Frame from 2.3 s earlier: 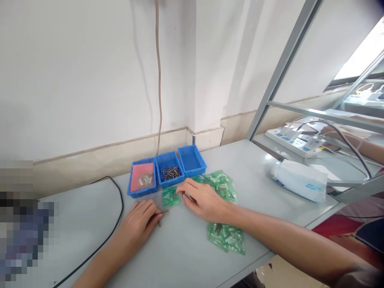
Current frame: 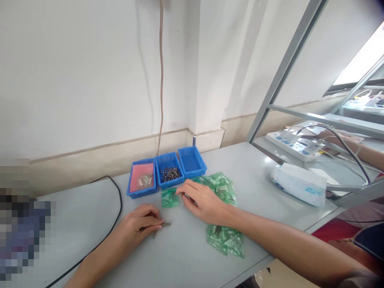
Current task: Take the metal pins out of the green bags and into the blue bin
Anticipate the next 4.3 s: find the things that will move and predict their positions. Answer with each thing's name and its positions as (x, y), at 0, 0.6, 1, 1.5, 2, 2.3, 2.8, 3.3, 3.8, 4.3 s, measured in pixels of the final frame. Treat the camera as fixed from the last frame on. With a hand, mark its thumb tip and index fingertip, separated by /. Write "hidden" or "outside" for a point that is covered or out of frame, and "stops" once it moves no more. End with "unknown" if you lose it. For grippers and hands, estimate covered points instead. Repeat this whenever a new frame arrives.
metal pin: (185, 195) (191, 194) (195, 193) (192, 189) (192, 191) stops
metal pin: (154, 235) (154, 235) (154, 235) (160, 233) stops

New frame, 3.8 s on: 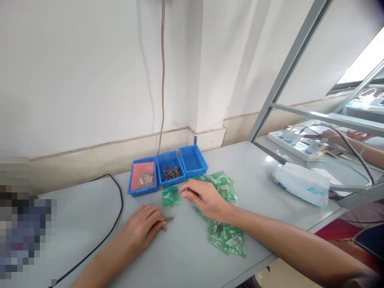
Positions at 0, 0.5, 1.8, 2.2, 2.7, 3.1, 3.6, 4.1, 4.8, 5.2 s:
metal pin: (164, 230) (164, 231) (161, 235) (162, 237) (167, 226) (167, 219) (165, 214) (164, 208) stops
metal pin: (170, 219) (170, 218) (168, 221) (166, 232) (168, 223) (168, 217) (166, 212) (164, 207) stops
left hand: (162, 222)/(161, 227) (162, 222)/(161, 228) (163, 223)/(159, 231) (164, 230)/(163, 233) (163, 221)/(162, 227) (160, 219)/(164, 216) (157, 215)/(163, 212) (156, 211)/(160, 209) stops
right hand: (183, 191)/(182, 197) (183, 191)/(182, 197) (184, 190)/(182, 195) (183, 190)/(182, 196) (184, 189)/(182, 195) (186, 185)/(181, 190) (186, 184)/(180, 190) (187, 183)/(181, 188) (191, 180)/(182, 184) (189, 181)/(180, 179)

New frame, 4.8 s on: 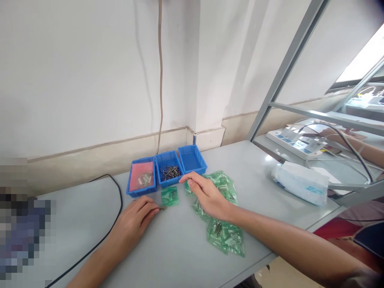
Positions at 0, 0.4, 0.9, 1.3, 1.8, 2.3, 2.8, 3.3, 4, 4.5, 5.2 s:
metal pin: hidden hidden (186, 181) (185, 182) (185, 182) (185, 182) (184, 184) (182, 185) (181, 183) (178, 186) (183, 179)
right hand: (190, 179)/(180, 183) (188, 181)/(178, 179) (186, 182)/(183, 185) (186, 182)/(182, 186) (186, 183)/(182, 186) (185, 183)/(183, 189) (185, 184)/(182, 190) (184, 186)/(181, 195) (186, 182)/(180, 188) (183, 187)/(177, 187) (187, 177)/(186, 184)

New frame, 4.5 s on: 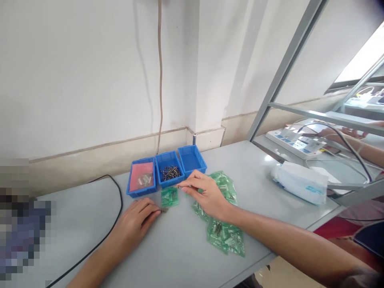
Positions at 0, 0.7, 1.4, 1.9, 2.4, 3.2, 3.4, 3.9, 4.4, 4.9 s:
metal pin: (178, 186) (183, 179) (185, 180) (185, 178) (181, 180) stops
right hand: (183, 187)/(177, 187) (187, 177)/(186, 185) (188, 174)/(193, 190) (189, 173)/(192, 184) (185, 180)/(189, 184) (186, 177)/(190, 190) (187, 177)/(192, 190) (188, 175)/(195, 189) stops

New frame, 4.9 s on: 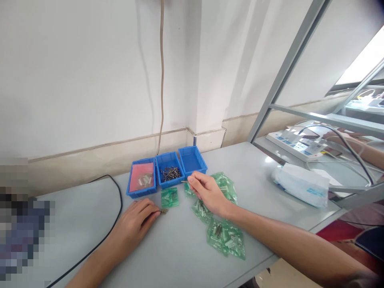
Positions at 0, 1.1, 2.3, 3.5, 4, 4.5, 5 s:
right hand: (189, 176)/(196, 190) (189, 176)/(196, 190) (188, 177)/(192, 187) (188, 178)/(191, 186) (187, 179)/(189, 184) (187, 179)/(189, 185) (187, 178)/(188, 187)

